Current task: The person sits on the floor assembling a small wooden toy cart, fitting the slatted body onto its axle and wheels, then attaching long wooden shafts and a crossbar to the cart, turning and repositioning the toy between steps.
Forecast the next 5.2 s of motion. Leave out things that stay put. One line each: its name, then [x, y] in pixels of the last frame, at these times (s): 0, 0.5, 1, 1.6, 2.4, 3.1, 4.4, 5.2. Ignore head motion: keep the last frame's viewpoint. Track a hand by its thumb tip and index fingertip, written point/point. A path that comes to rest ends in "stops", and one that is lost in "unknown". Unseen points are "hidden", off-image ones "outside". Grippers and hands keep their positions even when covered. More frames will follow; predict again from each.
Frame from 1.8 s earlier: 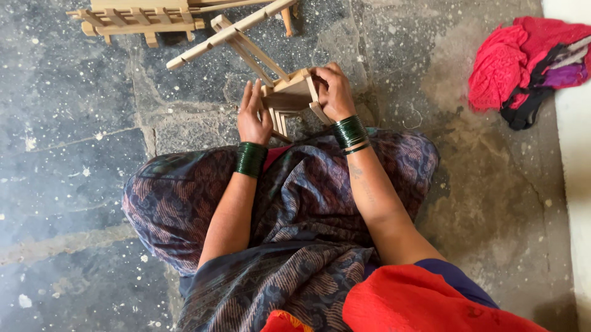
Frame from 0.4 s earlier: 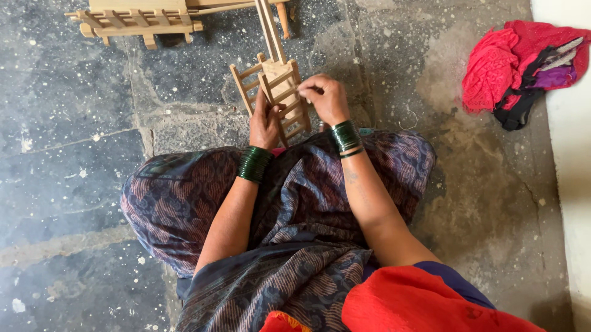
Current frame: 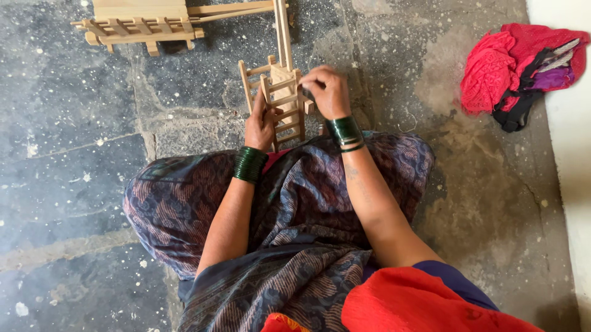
small wooden toy cart with rails and shafts: [282, 92] [282, 91] [282, 89] [281, 90] [282, 92] [280, 93] [285, 90] [256, 85]
small pinkish sandpaper scrap: [303, 90] [299, 93] [299, 93] [298, 88] [305, 92] [305, 107] [306, 100] [268, 86]
left hand: [270, 110]/[259, 83] [271, 107]/[260, 81] [271, 106]/[260, 79] [271, 108]/[259, 81] [271, 110]/[260, 82] [269, 111]/[257, 84] [266, 100]/[257, 73] [216, 79]/[215, 73]
right hand: [303, 81]/[304, 84] [301, 87]/[301, 89] [302, 90]/[304, 90] [303, 81]/[303, 83] [311, 90]/[312, 87] [310, 107]/[312, 104] [312, 100]/[314, 98] [274, 89]/[274, 86]

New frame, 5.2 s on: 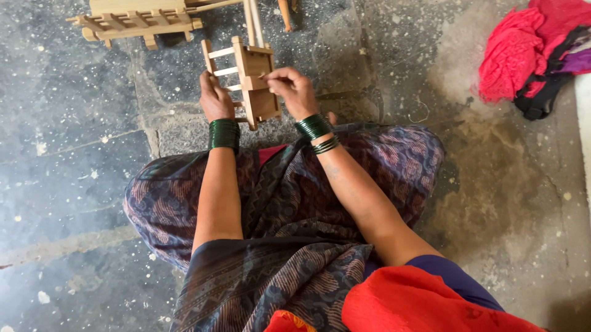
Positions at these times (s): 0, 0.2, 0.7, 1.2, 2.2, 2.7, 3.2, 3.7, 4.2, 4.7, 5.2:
small wooden toy cart with rails and shafts: [252, 77] [253, 80] [255, 81] [256, 84] [258, 79] [258, 80] [255, 81] [261, 83] [268, 87] [277, 90] [283, 89]
small pinkish sandpaper scrap: [263, 78] [266, 86] [265, 84] [266, 92] [285, 95] [283, 95] [289, 88] [296, 81] [302, 73] [304, 34] [313, 60]
left hand: [210, 73]/[210, 66] [214, 68]/[217, 70] [220, 68]/[224, 68] [222, 71]/[228, 72] [221, 72]/[226, 76] [220, 73]/[227, 79] [216, 74]/[222, 77] [222, 74]/[227, 79] [231, 73]/[233, 79] [244, 74]/[244, 81] [251, 79]/[251, 78]
right hand: [270, 81]/[269, 78] [270, 85]/[269, 82] [274, 84]/[268, 81] [279, 92]/[271, 89] [280, 91]/[283, 90] [282, 92]/[284, 92] [277, 112]/[277, 107] [286, 110]/[280, 108] [306, 74]/[308, 71] [307, 32]/[308, 30] [316, 60]/[315, 54]

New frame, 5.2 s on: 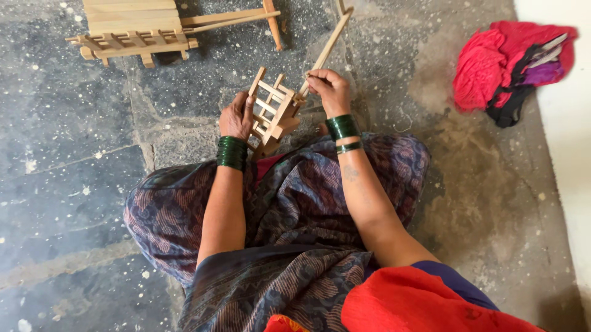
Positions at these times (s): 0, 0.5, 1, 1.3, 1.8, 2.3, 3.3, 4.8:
small wooden toy cart with rails and shafts: [280, 104] [284, 100] [284, 96] [286, 98] [292, 99] [295, 101] stops
small pinkish sandpaper scrap: [307, 77] [283, 112] [269, 124] [292, 122] [292, 115] [295, 116] hidden hidden
left hand: [251, 95]/[250, 95] [241, 96]/[237, 81] [254, 100]/[221, 83] [252, 103]/[226, 83] [266, 105]/[240, 85] [290, 112]/[288, 107] stops
right hand: [310, 77]/[309, 72] [289, 111]/[289, 107] [274, 124]/[275, 118] [299, 120]/[299, 116] [296, 115]/[297, 110] [302, 116]/[302, 110] [309, 101]/[303, 100] [320, 89]/[314, 84]

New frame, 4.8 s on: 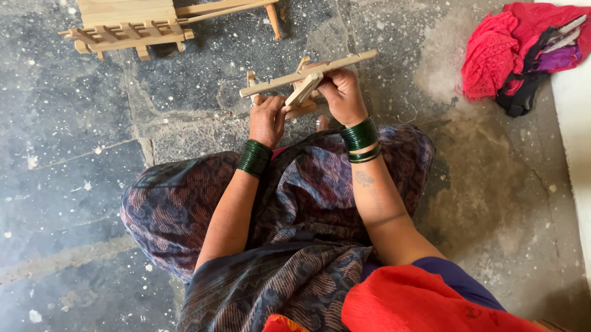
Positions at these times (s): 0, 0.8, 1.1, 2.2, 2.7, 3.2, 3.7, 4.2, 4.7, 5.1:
small pinkish sandpaper scrap: hidden [299, 98] [298, 95] hidden hidden hidden hidden hidden hidden [329, 88]
right hand: [316, 80]/[309, 74] [305, 92]/[304, 84] [298, 94]/[304, 89] [291, 94]/[305, 89] [291, 99]/[299, 95] [293, 104]/[296, 96] [295, 102]/[296, 99] [302, 98]/[299, 85] [303, 95]/[305, 85] [342, 87]/[342, 86]

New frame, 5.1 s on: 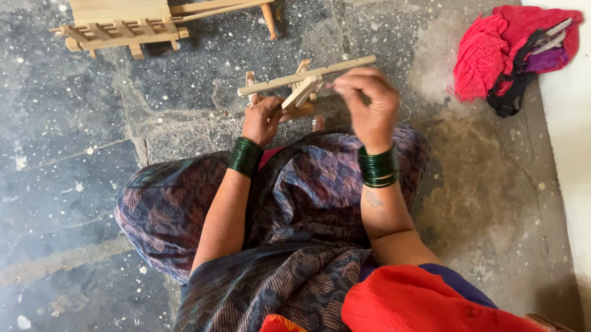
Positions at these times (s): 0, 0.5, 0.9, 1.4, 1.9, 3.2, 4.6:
small wooden toy cart with rails and shafts: [293, 96] [295, 94] [295, 91] [297, 93] [295, 92] [290, 93] [276, 84]
small pinkish sandpaper scrap: [326, 85] [330, 65] [321, 63] [330, 80] [321, 71] [303, 74] [300, 88]
left hand: [282, 112]/[285, 105] [285, 112]/[289, 105] [284, 110]/[286, 104] [287, 112]/[289, 105] [285, 112]/[287, 105] [285, 111]/[288, 103] [284, 105]/[249, 74]
right hand: [339, 83]/[339, 83] [346, 66]/[338, 65] [336, 71]/[328, 68] [332, 74]/[329, 77] [322, 69]/[319, 68] [303, 67]/[309, 73] [309, 81]/[304, 81]

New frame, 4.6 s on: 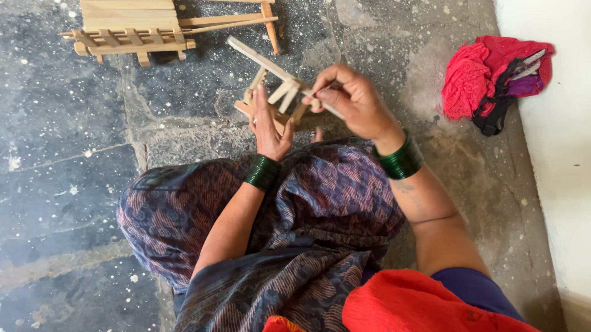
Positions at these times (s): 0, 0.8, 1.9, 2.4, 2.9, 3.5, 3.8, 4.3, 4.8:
small wooden toy cart with rails and shafts: [282, 97] [252, 107] [244, 90] [238, 90] [234, 90] [235, 92] [237, 92] [237, 94] [238, 98]
small pinkish sandpaper scrap: [311, 100] [307, 110] [279, 119] [282, 95] [255, 55] [253, 52] [241, 49] [241, 84] [279, 122]
left hand: [288, 117]/[257, 86] [226, 92]/[220, 76] [215, 79]/[208, 64] [222, 80]/[219, 71] [221, 81]/[218, 71] [222, 80]/[219, 70] [224, 81]/[222, 71] [228, 83]/[224, 73] [220, 84]/[220, 75]
right hand: [319, 94]/[315, 93] [309, 104]/[308, 103] [289, 130]/[281, 118] [283, 94]/[282, 89] [257, 52]/[256, 49] [254, 49]/[254, 52] [244, 45]/[241, 46] [252, 79]/[245, 79] [280, 120]/[277, 116]

